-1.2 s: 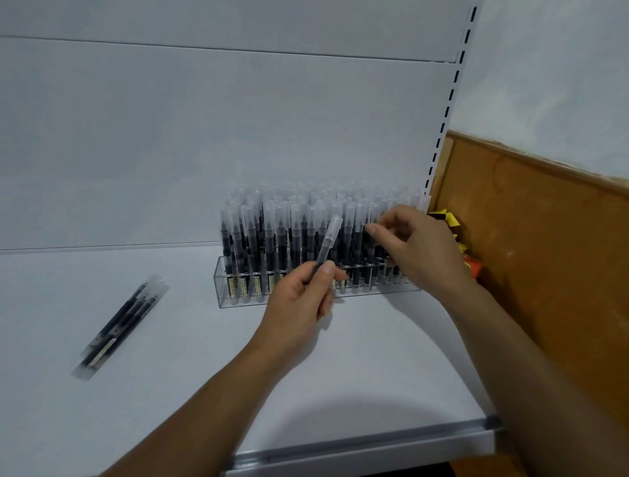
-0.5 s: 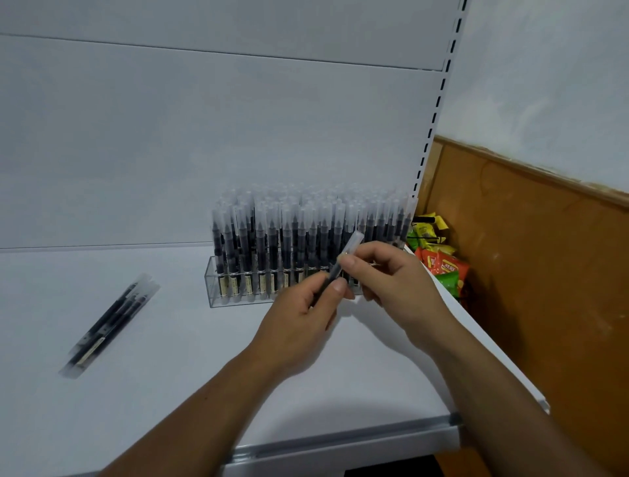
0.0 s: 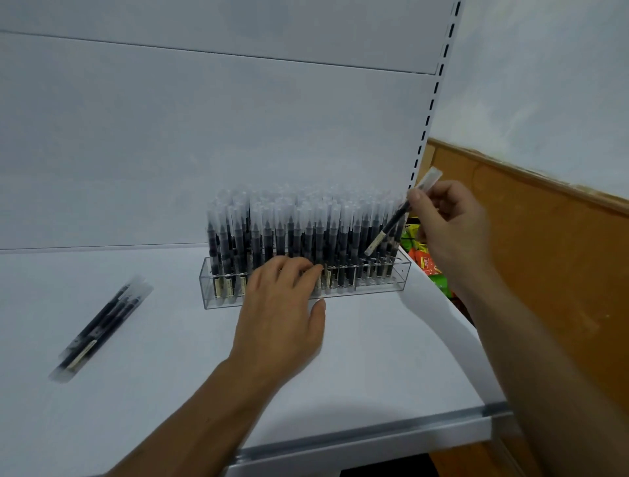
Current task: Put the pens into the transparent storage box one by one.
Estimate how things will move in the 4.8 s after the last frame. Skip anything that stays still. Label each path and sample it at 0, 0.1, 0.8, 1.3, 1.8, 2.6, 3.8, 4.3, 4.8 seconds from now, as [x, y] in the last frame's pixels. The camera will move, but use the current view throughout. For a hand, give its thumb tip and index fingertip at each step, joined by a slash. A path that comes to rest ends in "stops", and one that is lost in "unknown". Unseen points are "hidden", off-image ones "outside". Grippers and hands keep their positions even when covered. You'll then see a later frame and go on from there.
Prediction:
black pen with clear cap: [403, 211] [394, 218] [372, 246] hidden hidden hidden hidden hidden hidden
black pen with clear cap: [106, 334] [106, 334] [106, 334] [106, 334] [106, 334] [148, 341] [413, 228] [390, 226] [382, 244]
black pen with clear cap: [98, 320] [98, 320] [98, 320] [98, 320] [98, 320] [84, 327] [358, 279] stops
black pen with clear cap: [99, 329] [99, 329] [99, 329] [99, 329] [99, 329] [90, 319] [348, 277] stops
left hand: [321, 301]/[318, 269] [319, 302]/[316, 271] [314, 301]/[314, 269] [249, 280]/[258, 259] [65, 314]/[64, 307] [105, 310]/[82, 312] [360, 292]/[366, 283] [356, 293]/[359, 282] [356, 293]/[359, 281]
right hand: [412, 190]/[414, 198] [399, 195]/[404, 202] [363, 233]/[379, 237] [327, 261]/[333, 269] [88, 329]/[89, 325] [130, 333]/[131, 335] [406, 232]/[408, 229] [384, 221]/[390, 221] [374, 239]/[386, 246]

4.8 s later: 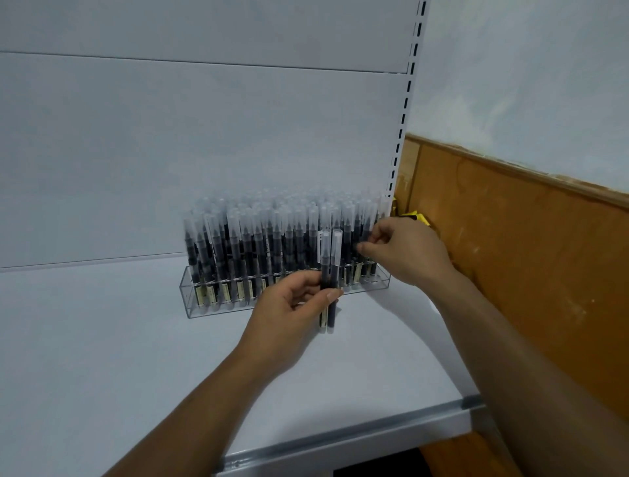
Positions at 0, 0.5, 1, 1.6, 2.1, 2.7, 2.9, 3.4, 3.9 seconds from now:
black pen with clear cap: [335, 278] [335, 279] [387, 222] [370, 241] [370, 244] hidden hidden hidden hidden
black pen with clear cap: [325, 278] [325, 279] [323, 277] [325, 277] [325, 279] [377, 232] [399, 208] [395, 209] [380, 240]
left hand: [335, 293]/[339, 281] [338, 294]/[341, 277] [334, 292]/[340, 283] [336, 292]/[341, 283] [337, 291]/[341, 282] [336, 288]/[333, 261] [328, 295]/[322, 263] [326, 305]/[320, 268] [320, 303]/[317, 264]
right hand: [355, 238]/[367, 245] [344, 272]/[342, 275] [384, 223]/[381, 220] [365, 229]/[371, 229] [373, 239]/[378, 242] [379, 223]/[379, 223] [397, 200]/[398, 199] [392, 201]/[396, 203] [375, 233]/[382, 237]

